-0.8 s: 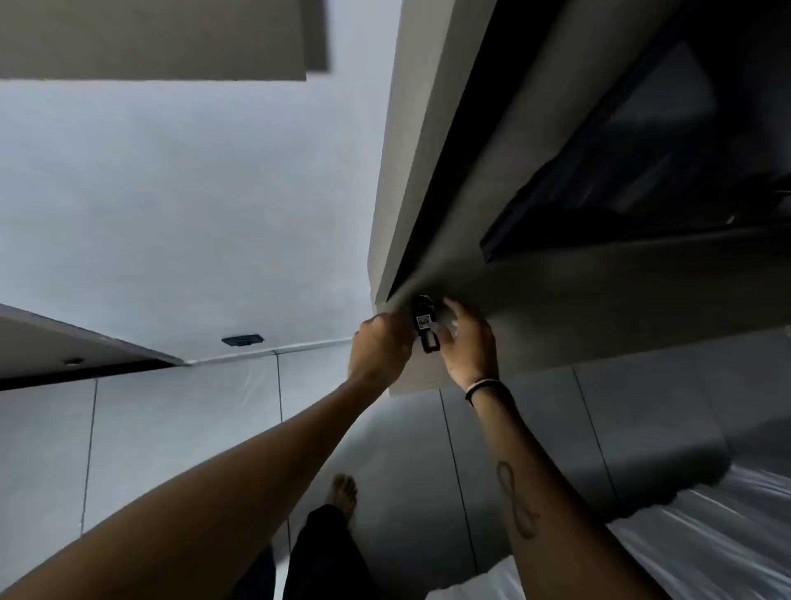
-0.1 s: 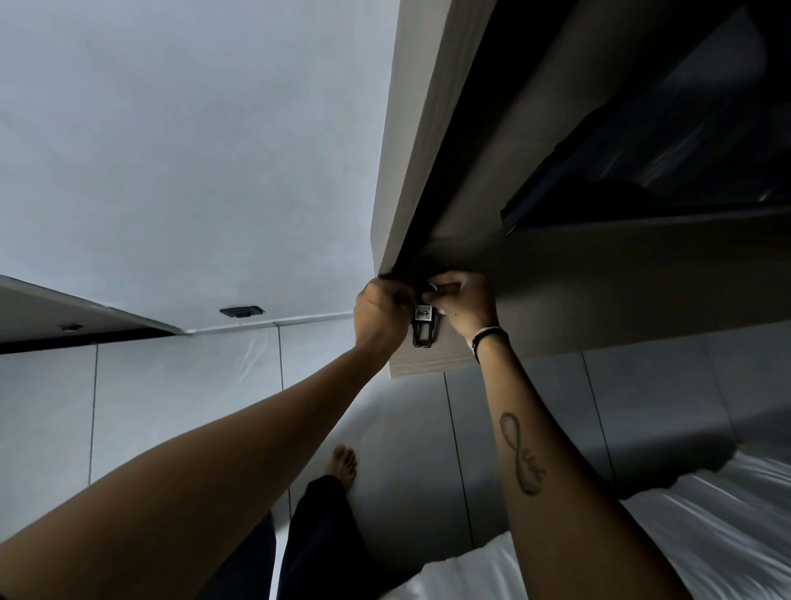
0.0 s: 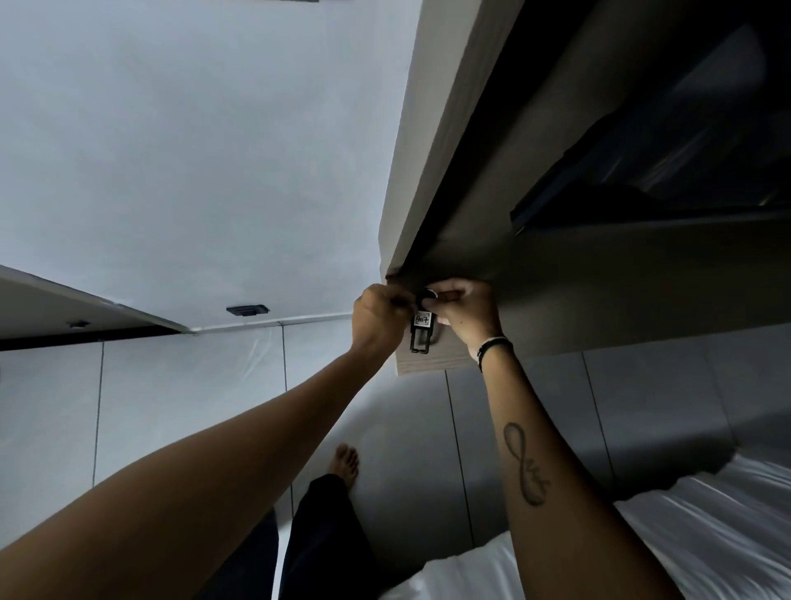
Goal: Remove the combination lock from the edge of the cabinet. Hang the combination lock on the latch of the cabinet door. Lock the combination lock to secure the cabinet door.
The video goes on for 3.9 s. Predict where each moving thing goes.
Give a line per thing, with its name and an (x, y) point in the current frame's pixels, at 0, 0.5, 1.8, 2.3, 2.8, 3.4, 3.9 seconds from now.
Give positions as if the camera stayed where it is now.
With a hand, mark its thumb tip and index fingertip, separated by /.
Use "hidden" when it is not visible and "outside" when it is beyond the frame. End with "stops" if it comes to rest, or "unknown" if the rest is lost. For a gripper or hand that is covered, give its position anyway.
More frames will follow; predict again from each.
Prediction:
black lock-shaped keychain with white number label: (423, 320) (240, 321) hidden hidden hidden hidden hidden
left hand: (405, 311)/(416, 307) (225, 314)/(229, 302) unknown
right hand: (426, 307)/(427, 293) (238, 307)/(245, 287) unknown

